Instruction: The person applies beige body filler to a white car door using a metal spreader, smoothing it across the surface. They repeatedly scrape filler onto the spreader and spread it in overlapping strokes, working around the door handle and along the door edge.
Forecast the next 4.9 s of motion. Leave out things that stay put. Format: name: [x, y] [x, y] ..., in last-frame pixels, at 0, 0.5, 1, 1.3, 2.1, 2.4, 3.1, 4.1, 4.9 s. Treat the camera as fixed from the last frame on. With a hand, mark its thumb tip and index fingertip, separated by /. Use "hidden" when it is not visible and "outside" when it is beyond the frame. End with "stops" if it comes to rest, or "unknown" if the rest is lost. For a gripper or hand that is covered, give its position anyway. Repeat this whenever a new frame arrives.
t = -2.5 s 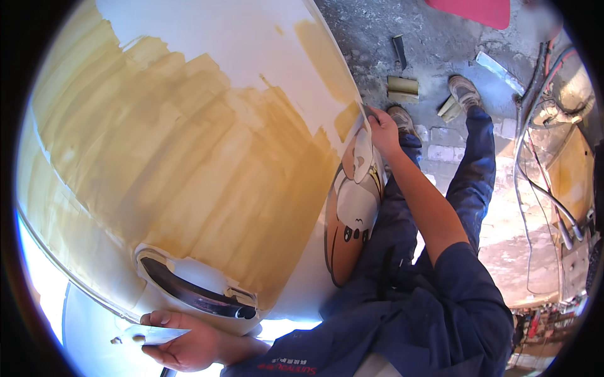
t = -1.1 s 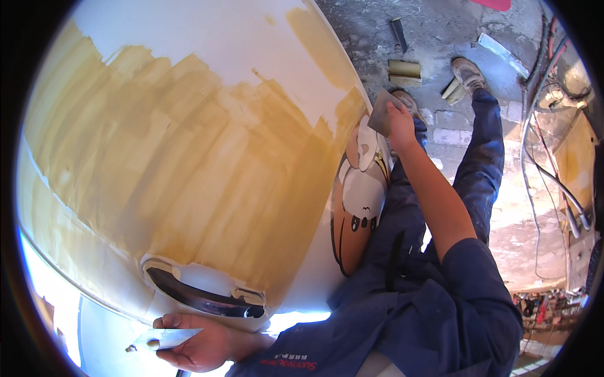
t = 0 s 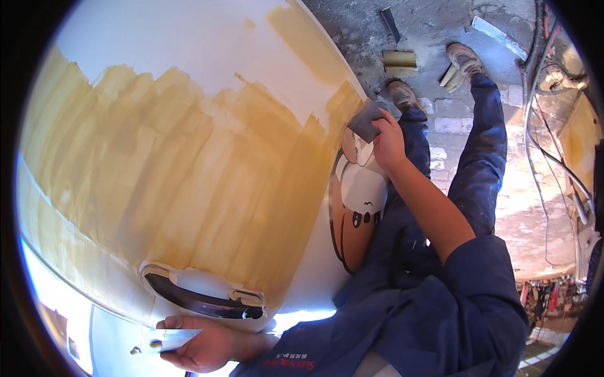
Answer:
small metal spreader: [368, 121] [381, 109] [352, 77] [346, 76] [357, 105] [347, 102] [365, 96] [364, 95] [332, 139]
wide metal filler plate: [165, 341] [166, 341] [171, 341] [173, 342] [175, 343] [174, 346] [175, 345] [176, 345] [178, 328]
left hand: [165, 355]/[144, 341] [167, 358]/[150, 342] [168, 357]/[148, 345] [168, 356]/[151, 343] [169, 357]/[153, 345] [168, 358]/[151, 345] [170, 360]/[152, 345] [170, 357]/[151, 342] [169, 349]/[148, 329]
right hand: [375, 121]/[373, 108] [388, 108]/[383, 93] [355, 81]/[350, 73] [350, 81]/[345, 75] [359, 108]/[352, 95] [350, 108]/[344, 96] [369, 96]/[364, 86] [367, 98]/[363, 88] [341, 148]/[333, 134]

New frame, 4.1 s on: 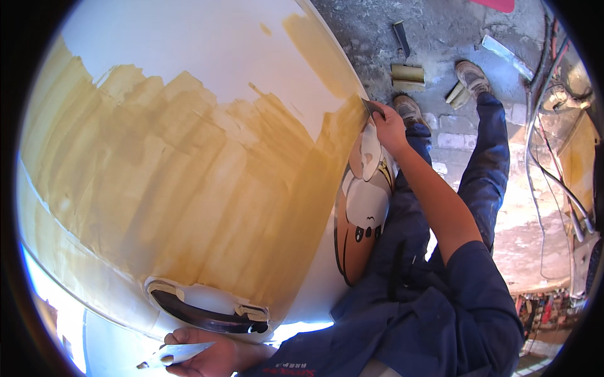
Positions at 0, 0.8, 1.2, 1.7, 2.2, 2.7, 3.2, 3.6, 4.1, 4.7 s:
small metal spreader: [372, 109] [340, 154] [351, 175] [261, 327] [206, 332] [204, 324] [209, 317] [345, 186] [367, 82] [377, 86]
wide metal filler plate: [176, 354] [179, 338] [187, 313] [170, 303] [166, 302] [162, 310] [165, 298] [176, 301] [187, 301] [207, 314]
left hand: [170, 366]/[150, 350] [170, 359]/[149, 339] [175, 350]/[155, 324] [173, 324]/[165, 297] [177, 318]/[179, 308] [171, 325]/[178, 314] [177, 319]/[178, 301] [178, 326]/[170, 301] [183, 340]/[172, 310] [191, 361]/[168, 311]
right hand: [375, 113]/[372, 102] [348, 163]/[341, 148] [349, 178]/[339, 162] [267, 315]/[229, 321] [226, 332]/[190, 331] [224, 326]/[188, 322] [231, 321]/[193, 321] [343, 198]/[321, 171] [359, 74]/[355, 66] [370, 78]/[369, 70]

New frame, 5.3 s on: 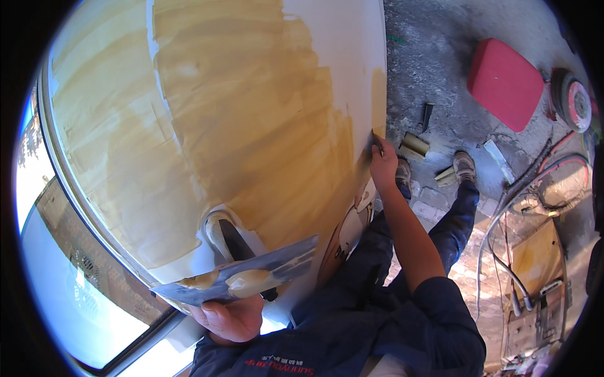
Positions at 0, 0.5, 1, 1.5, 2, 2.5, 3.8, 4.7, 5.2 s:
small metal spreader: [376, 144] [392, 143] [382, 141] [389, 155] [385, 149] [356, 168] [393, 149] [371, 137] [379, 159]
wide metal filler plate: [243, 276] [236, 276] [234, 280] [228, 278] [221, 280] [219, 281] [216, 279] [225, 287] [225, 287]
left hand: [206, 326]/[178, 259] [198, 322]/[175, 261] [199, 328]/[169, 264] [187, 314]/[169, 264] [182, 322]/[162, 268] [180, 316]/[161, 264] [179, 321]/[163, 269] [196, 316]/[164, 279] [194, 317]/[165, 279]
right hand: [375, 147]/[376, 135] [392, 141]/[392, 132] [380, 143]/[382, 131] [387, 153]/[384, 143] [384, 150]/[386, 142] [357, 175]/[358, 161] [393, 143]/[393, 136] [370, 141]/[371, 130] [379, 157]/[378, 148]

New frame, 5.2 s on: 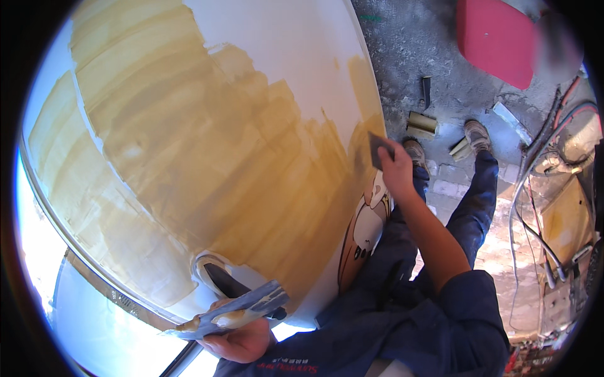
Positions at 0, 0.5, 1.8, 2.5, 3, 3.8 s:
small metal spreader: [380, 151] [355, 161] [389, 153] [386, 162] [384, 109] [383, 106]
left hand: [208, 342]/[181, 312] [204, 344]/[180, 313] [196, 353]/[178, 317] [201, 355]/[173, 318] [210, 353]/[176, 318] [206, 337]/[186, 307]
right hand: [380, 149]/[378, 139] [360, 166]/[357, 153] [388, 150]/[387, 142] [387, 160]/[383, 150] [385, 105]/[383, 98] [382, 108]/[381, 98]

